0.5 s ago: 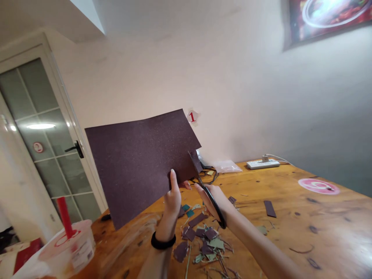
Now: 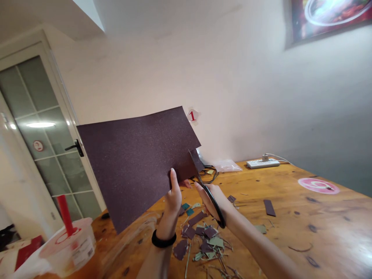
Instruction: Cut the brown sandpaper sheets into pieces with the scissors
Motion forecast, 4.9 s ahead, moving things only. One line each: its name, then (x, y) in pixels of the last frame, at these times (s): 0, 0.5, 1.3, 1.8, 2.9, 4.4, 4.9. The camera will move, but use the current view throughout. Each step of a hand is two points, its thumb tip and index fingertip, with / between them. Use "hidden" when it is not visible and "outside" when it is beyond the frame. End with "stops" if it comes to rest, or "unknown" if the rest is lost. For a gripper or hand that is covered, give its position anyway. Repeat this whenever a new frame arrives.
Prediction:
right hand: (194, 183)/(202, 196) (195, 183)/(204, 196) (194, 183)/(204, 196) (194, 183)/(203, 197) (195, 181)/(205, 196) (196, 179)/(204, 196) (198, 178)/(208, 193)

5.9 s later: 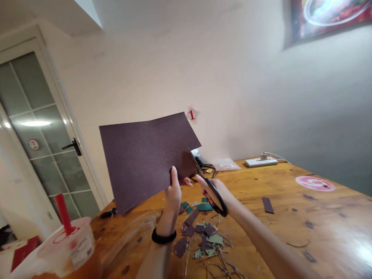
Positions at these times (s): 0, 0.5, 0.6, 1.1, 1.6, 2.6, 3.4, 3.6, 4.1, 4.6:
large brown sandpaper sheet: (148, 158) (115, 167) (109, 167) (103, 167) (111, 166) (123, 162) (123, 161) (121, 163) (96, 168) (106, 163)
black-handled scissors: (205, 181) (212, 183) (210, 189) (205, 202) (280, 179) (273, 191) (268, 187) (272, 185) (206, 181) (178, 190)
small brown sandpaper piece: hidden hidden hidden hidden (264, 182) (265, 202) (268, 196) (268, 195) (199, 190) (177, 201)
small brown sandpaper strip: (267, 205) (267, 205) (267, 205) (267, 205) (267, 205) (267, 205) (267, 201) (265, 200) (196, 200) (175, 203)
left hand: (175, 166)/(186, 181) (151, 165)/(164, 175) (148, 164)/(161, 174) (144, 162)/(154, 171) (153, 161)/(160, 171) (160, 161)/(167, 170) (161, 161)/(168, 170) (159, 160)/(163, 168) (134, 161)/(141, 168) (135, 161)/(142, 167)
right hand: (196, 175)/(204, 194) (205, 191)/(211, 190) (208, 199)/(211, 195) (212, 206)/(210, 203) (266, 184)/(273, 189) (267, 196)/(272, 201) (266, 199)/(271, 194) (266, 196)/(274, 194) (197, 193)/(202, 186) (174, 203)/(179, 196)

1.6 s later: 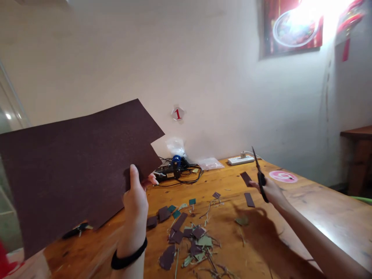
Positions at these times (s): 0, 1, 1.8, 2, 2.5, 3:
large brown sandpaper sheet: (78, 173) (96, 167) (97, 166) (94, 168) (53, 176) (70, 169)
black-handled scissors: (260, 175) (253, 186) (250, 183) (253, 181) (194, 182) (164, 194)
small brown sandpaper piece: (246, 179) (247, 197) (250, 192) (249, 191) (187, 192) (163, 206)
small brown sandpaper strip: (249, 200) (249, 200) (250, 196) (249, 195) (185, 203) (161, 209)
left hand: (136, 164)/(145, 175) (146, 163)/(153, 173) (147, 163)/(154, 173) (144, 163)/(148, 171) (112, 165)/(122, 173) (114, 164)/(122, 171)
right hand: (248, 180)/(254, 184) (248, 191)/(253, 196) (248, 194)/(252, 189) (248, 192)/(255, 189) (185, 196)/(190, 187) (160, 208)/(165, 201)

